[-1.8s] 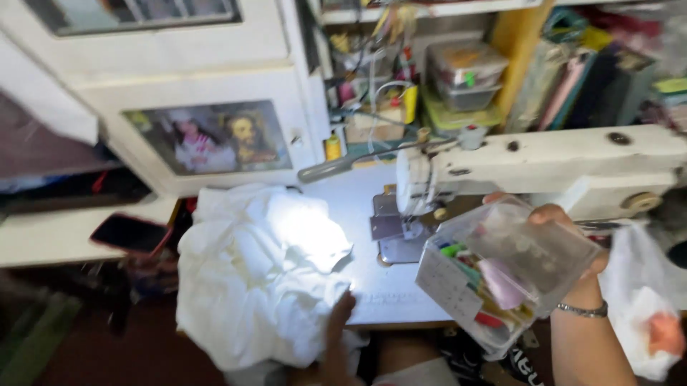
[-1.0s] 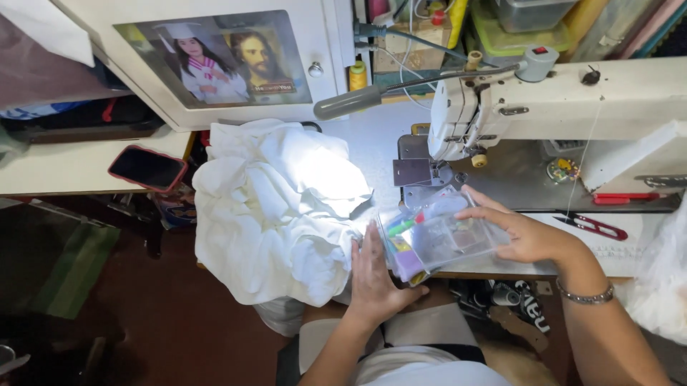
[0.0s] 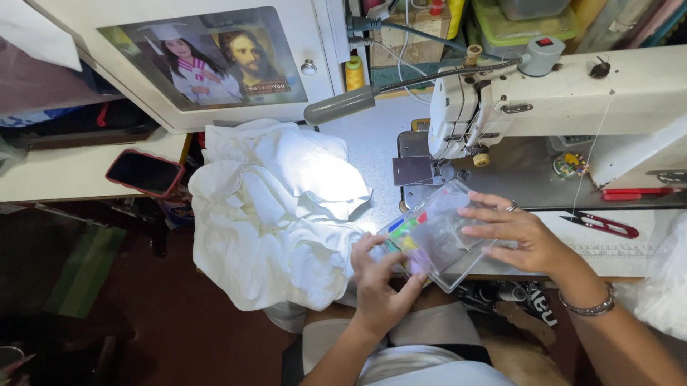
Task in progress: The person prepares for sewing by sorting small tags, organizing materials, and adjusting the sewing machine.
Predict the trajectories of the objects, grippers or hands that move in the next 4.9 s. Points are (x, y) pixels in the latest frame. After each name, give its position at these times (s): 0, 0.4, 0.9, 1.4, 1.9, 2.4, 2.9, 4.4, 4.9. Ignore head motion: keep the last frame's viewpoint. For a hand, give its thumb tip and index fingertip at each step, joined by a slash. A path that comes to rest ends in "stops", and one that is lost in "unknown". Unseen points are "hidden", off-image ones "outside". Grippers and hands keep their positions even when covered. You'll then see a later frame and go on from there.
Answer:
clear plastic box: (429, 234) (430, 231) (439, 234) (457, 231) (457, 231) (457, 231) (456, 235) (452, 226) (458, 234)
clear plastic lid: (451, 234) (437, 227) (441, 230) (473, 214) (500, 217) (486, 222) (466, 233) (454, 222) (460, 227)
folded purple packet: (419, 263) (416, 261) (443, 268) (482, 263) (482, 263) (482, 263) (480, 270) (481, 258) (486, 261)
left hand: (421, 273)/(406, 267) (425, 294)/(377, 225) (418, 276)/(395, 249) (448, 298)/(428, 263) (442, 262)/(436, 263) (419, 265)/(417, 270) (414, 259)/(415, 239) (429, 240)/(420, 206) (437, 232)/(417, 201)
right hand: (482, 250)/(466, 230) (472, 248)/(448, 230) (486, 233)/(452, 226) (497, 271)/(499, 238) (533, 272)/(537, 244) (514, 283)/(520, 256) (474, 288)/(472, 269) (471, 279)/(480, 237) (477, 279)/(480, 237)

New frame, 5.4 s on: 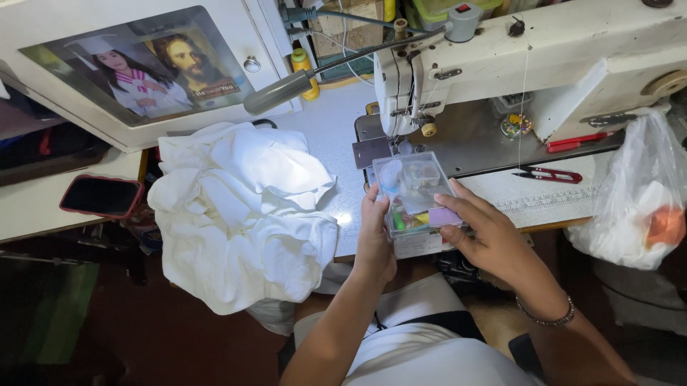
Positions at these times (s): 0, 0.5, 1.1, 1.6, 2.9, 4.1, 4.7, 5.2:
clear plastic box: (418, 202) (400, 206) (379, 204) stops
clear plastic lid: (418, 193) (401, 202) (473, 185) (460, 170) stops
small bunch of handwritten paper tags: (421, 244) hidden hidden hidden (363, 235) (376, 231) (378, 222) (374, 223)
folded purple packet: (444, 217) (426, 236) (411, 237) (411, 237) (388, 187) (383, 190) (378, 192) (373, 192)
left hand: (386, 192)/(376, 178) (374, 211)/(361, 185) (383, 263)/(379, 256) (379, 260)/(375, 254) (349, 228)/(344, 233) (351, 224)/(352, 223) (355, 230)/(355, 207) (360, 229)/(353, 202)
right hand: (439, 229)/(437, 197) (423, 249)/(420, 217) (482, 222)/(493, 198) (414, 265)/(406, 258) (397, 251)/(402, 244) (397, 219)/(404, 219) stops

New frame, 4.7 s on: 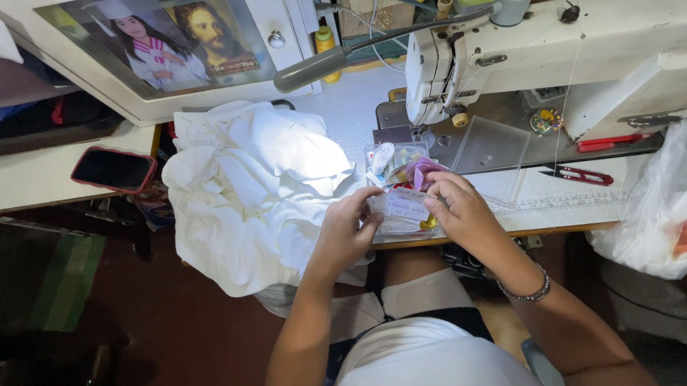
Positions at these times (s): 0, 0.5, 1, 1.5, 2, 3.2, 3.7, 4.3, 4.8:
small bunch of handwritten paper tags: (404, 208) (399, 209) (388, 208) (394, 210) (397, 210) (385, 203) (383, 204) (399, 211) (396, 212)
handwritten paper tag: hidden hidden (419, 195) (418, 214) hidden (417, 217) (420, 213) hidden hidden
left hand: (380, 215)/(382, 191) (385, 214)/(380, 186) (377, 213)/(375, 187) (378, 211)/(375, 188) (386, 212)/(381, 192) (369, 210)/(371, 181) (373, 212)/(372, 188) (386, 220)/(385, 206) (383, 219)/(388, 203)
right hand: (425, 199)/(431, 202) (421, 202)/(427, 203) (437, 186)/(436, 192) (427, 212)/(430, 207) (418, 207)/(425, 202) (437, 219)/(438, 218) (437, 209)/(445, 210) (427, 206)/(429, 205) (414, 209)/(410, 193)

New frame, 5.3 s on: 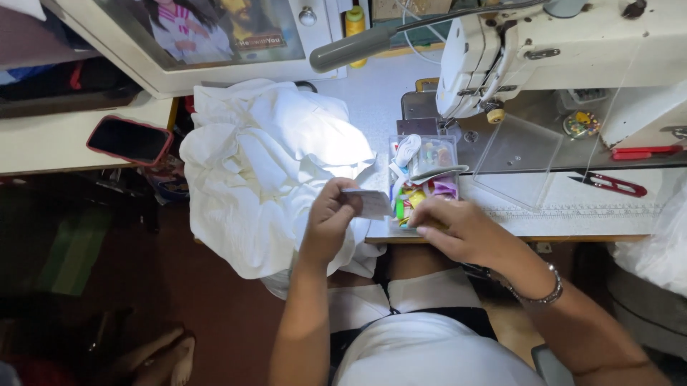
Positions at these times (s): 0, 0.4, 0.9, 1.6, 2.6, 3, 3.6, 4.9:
small bunch of handwritten paper tags: (367, 203) (389, 208) (386, 209) (381, 207) (381, 209) (381, 206) (385, 202) (408, 204)
left hand: (355, 206)/(365, 197) (380, 204)/(383, 202) (382, 201)/(384, 197) (376, 200)/(380, 194) (374, 202)/(379, 194) (376, 203)/(380, 196) (375, 199)/(374, 199) (398, 210)/(400, 186)
right hand: (417, 228)/(413, 218) (423, 234)/(416, 223) (410, 245)/(420, 217) (405, 222)/(413, 214) (417, 210)/(405, 220) (439, 197)/(432, 203) (424, 210)/(412, 211) (423, 209)/(416, 190)

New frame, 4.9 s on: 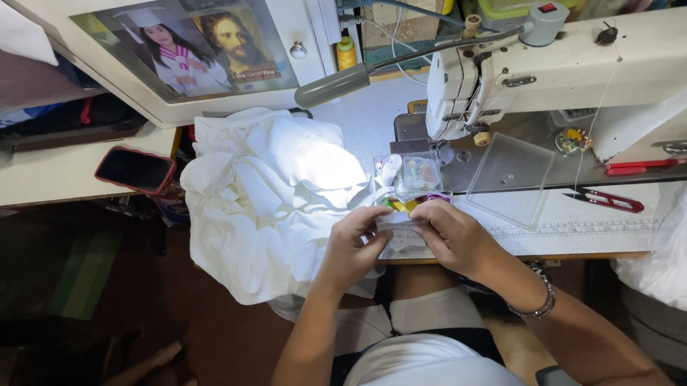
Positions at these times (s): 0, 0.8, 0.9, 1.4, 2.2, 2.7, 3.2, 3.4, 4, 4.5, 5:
clear plastic lid: (511, 180) (511, 180) (511, 180) (511, 180) (511, 180) (511, 180) (511, 180) (511, 180) (511, 180) (505, 187) (513, 199)
small bunch of handwritten paper tags: (399, 225) (394, 225) (393, 223) (391, 221) (413, 233) (408, 240) hidden hidden hidden hidden hidden
handwritten paper tag: hidden (425, 203) (431, 202) (429, 226) hidden hidden hidden hidden hidden hidden hidden
folded purple packet: (436, 198) (436, 198) (436, 198) (436, 198) (436, 198) (436, 198) (436, 198) (436, 198) (434, 213) (433, 225) (433, 225)
left hand: (390, 231)/(391, 208) (385, 227)/(386, 206) (384, 226)/(385, 205) (375, 224)/(380, 204) (388, 234)/(400, 227) (387, 237)/(391, 239) (387, 238)/(385, 242) (385, 239)/(382, 243) (415, 229)/(422, 214) (377, 209)/(359, 174) (381, 204)/(379, 205)
right hand: (415, 229)/(407, 210) (437, 206)/(434, 193) (443, 202)/(444, 191) (440, 225)/(439, 218) (441, 238)/(430, 238) (438, 240)/(421, 237) (444, 239)/(439, 244) (456, 240)/(451, 246) (443, 237)/(427, 234) (484, 237)/(494, 206) (517, 251)/(513, 229)

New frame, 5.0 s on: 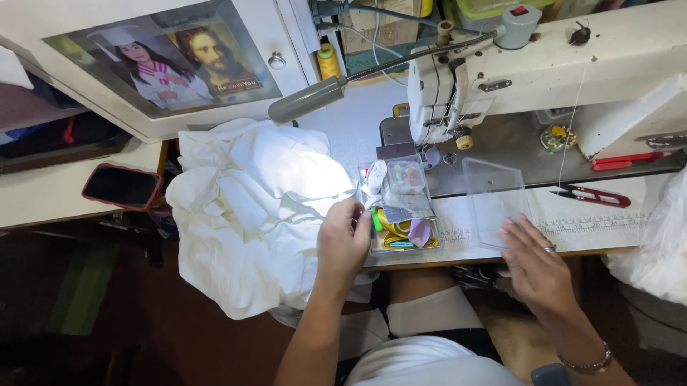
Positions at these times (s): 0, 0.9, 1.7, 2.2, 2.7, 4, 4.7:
clear plastic box: (398, 207) (394, 208) (403, 216) (499, 233) outside outside outside
clear plastic lid: (498, 204) (395, 204) (403, 210) (504, 222) outside outside outside
folded purple packet: (420, 232) hidden (419, 240) (542, 280) hidden hidden hidden
left hand: (366, 215)/(364, 216) (359, 199)/(355, 180) (368, 199)/(360, 181) (442, 251)/(412, 176) outside outside outside
right hand: (503, 257)/(499, 234) (396, 254)/(392, 225) (409, 266)/(420, 215) (528, 304)/(547, 243) outside outside outside

